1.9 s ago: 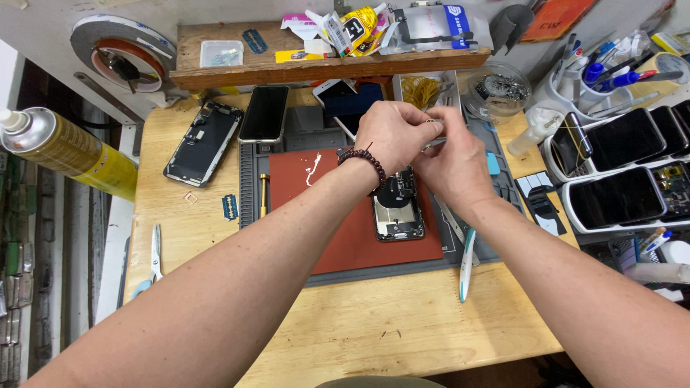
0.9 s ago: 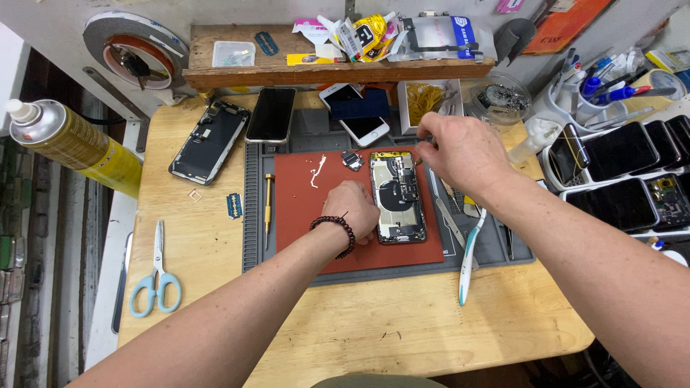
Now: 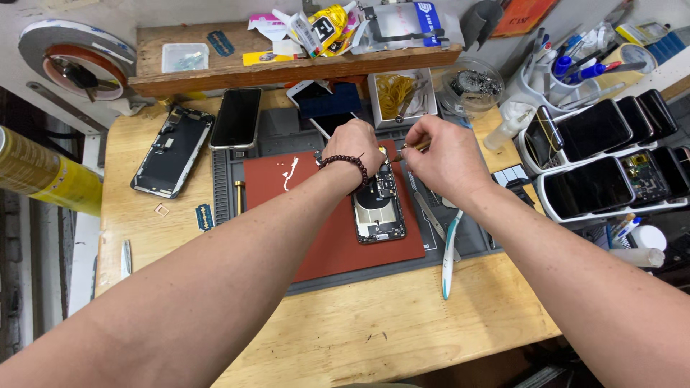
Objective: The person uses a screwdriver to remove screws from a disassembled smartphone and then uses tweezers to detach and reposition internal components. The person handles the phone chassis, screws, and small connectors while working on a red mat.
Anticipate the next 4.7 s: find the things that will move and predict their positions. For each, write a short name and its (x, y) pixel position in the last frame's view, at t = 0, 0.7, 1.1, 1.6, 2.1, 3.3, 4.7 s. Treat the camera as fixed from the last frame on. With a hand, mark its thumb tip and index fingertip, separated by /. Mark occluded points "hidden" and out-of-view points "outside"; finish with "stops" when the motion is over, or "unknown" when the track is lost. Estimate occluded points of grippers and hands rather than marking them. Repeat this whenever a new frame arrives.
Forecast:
gold precision screwdriver with purple top: (416, 149) (418, 149) (420, 149) (418, 149) (400, 143) (402, 142) (406, 136)
left hand: (379, 155)/(373, 147) (385, 164)/(370, 152) (385, 161)/(369, 152) (385, 162)/(365, 151) (386, 162)/(366, 151) (359, 204)/(349, 211) (357, 206)/(345, 210)
right hand: (406, 152)/(414, 142) (408, 150)/(415, 141) (408, 148)/(416, 140) (408, 149)/(415, 140) (398, 145)/(397, 133) (398, 139)/(401, 129) (402, 137)/(403, 119)

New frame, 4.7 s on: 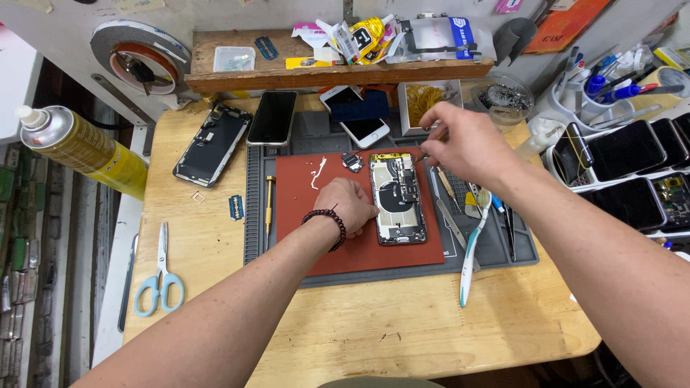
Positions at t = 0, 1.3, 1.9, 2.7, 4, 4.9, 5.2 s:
gold precision screwdriver with purple top: (430, 145) (433, 229) (429, 210) (385, 189) (310, 167) (412, 166) (430, 169)
left hand: (377, 210)/(365, 213) (373, 194)/(384, 181) (376, 198)/(383, 179) (332, 224)/(330, 241) (277, 209)/(276, 215) (371, 187)/(366, 191) (386, 186)/(380, 189)
right hand: (427, 146)/(429, 129) (433, 218)/(422, 196) (441, 200)/(437, 208) (384, 178)/(389, 176) (300, 165)/(307, 148) (414, 161)/(424, 141) (431, 160)/(440, 141)

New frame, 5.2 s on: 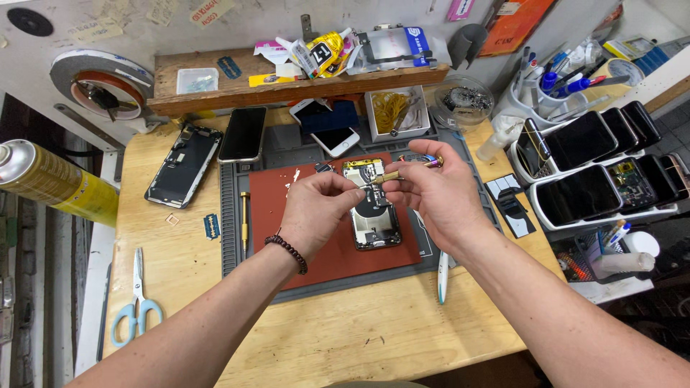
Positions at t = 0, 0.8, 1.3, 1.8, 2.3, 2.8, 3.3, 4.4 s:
gold precision screwdriver with purple top: (403, 172) (415, 184) (418, 198) (414, 167) (414, 168) (415, 168) (413, 168) (421, 152)
left hand: (363, 192)/(358, 195) (371, 210)/(366, 212) (376, 224)/(374, 226) (346, 210)/(339, 187) (352, 222)/(346, 194) (354, 223)/(347, 194) (356, 218)/(346, 194) (389, 189)/(387, 192)
right hand: (403, 164)/(411, 145) (412, 179)/(418, 157) (415, 193)/(418, 172) (414, 163)/(418, 144) (411, 169)/(412, 148) (413, 167)/(415, 147) (411, 169)/(414, 147) (407, 163)/(455, 109)

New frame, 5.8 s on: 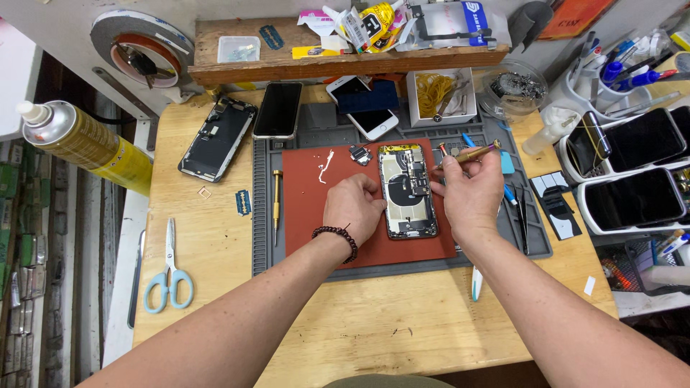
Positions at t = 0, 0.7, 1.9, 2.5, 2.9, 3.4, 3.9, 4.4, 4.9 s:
gold precision screwdriver with purple top: (466, 156) (468, 154) (444, 154) (440, 139) (436, 156) stops
left hand: (384, 204)/(375, 190) (383, 205)/(374, 192) (434, 156)/(423, 145) (443, 142)/(439, 134) (372, 192)/(364, 190) (385, 204)/(377, 202) stops
right hand: (446, 160)/(461, 155) (443, 159)/(458, 154) (427, 162)/(441, 158) (433, 161)/(442, 111) (430, 158)/(447, 150) (430, 157)/(438, 151) (434, 157)/(439, 149) (435, 156)/(437, 145) (436, 150)/(434, 138)

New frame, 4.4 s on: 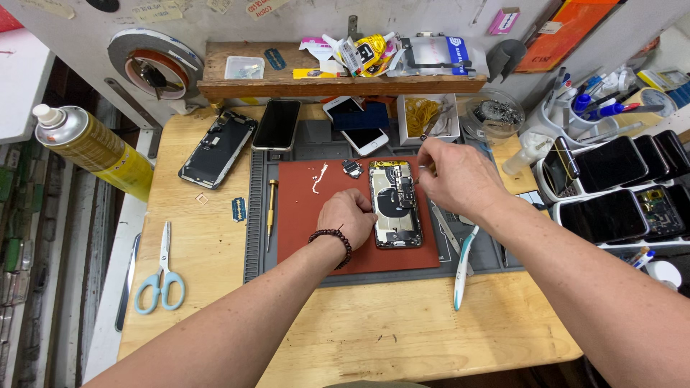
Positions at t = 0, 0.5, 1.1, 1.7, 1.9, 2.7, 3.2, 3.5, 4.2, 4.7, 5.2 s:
gold precision screwdriver with purple top: (424, 172) (422, 169) (421, 170) (420, 166) (420, 168) (421, 163) (423, 165) (418, 166) (370, 159) (309, 178) (314, 176)
left hand: (374, 217)/(369, 213) (373, 217)/(367, 213) (372, 217)/(366, 214) (373, 218)/(367, 214) (374, 218)/(367, 214) (374, 219)/(369, 214) (373, 218)/(368, 214) (372, 218)/(366, 214) (305, 220)/(307, 224) (272, 220)/(268, 216) (276, 215)/(272, 212)
right hand: (423, 173)/(425, 163) (424, 168)/(422, 157) (417, 166)/(423, 156) (419, 170)/(415, 147) (416, 167)/(417, 151) (420, 172)/(411, 150) (420, 172)/(417, 143) (418, 173)/(417, 153) (367, 154)/(375, 133) (302, 176)/(307, 162) (310, 172)/(315, 154)

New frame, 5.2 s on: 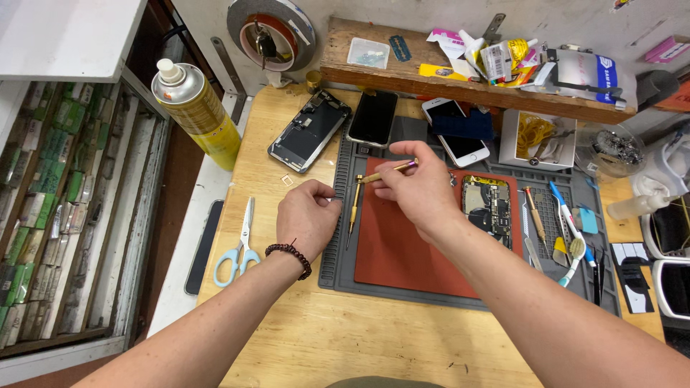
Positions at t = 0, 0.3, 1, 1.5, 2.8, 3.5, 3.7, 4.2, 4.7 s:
gold precision screwdriver with purple top: (386, 172) (452, 181) (507, 203) (507, 204) (500, 208) (523, 219) stops
small dark metal connector bracket: (410, 213) (410, 213) (463, 208) (460, 206) (453, 212) (476, 223) stops
left hand: (337, 203)/(332, 199) (396, 214)/(386, 212) (458, 218)/(449, 208) (452, 213)/(445, 207) (445, 218)/(438, 218) (428, 226)/(428, 205) stops
right hand: (384, 168)/(390, 149) (454, 174)/(463, 157) (511, 204)/(521, 181) (510, 203)/(518, 179) (499, 205)/(505, 182) (520, 221)/(530, 195) (517, 221)/(525, 195) stops

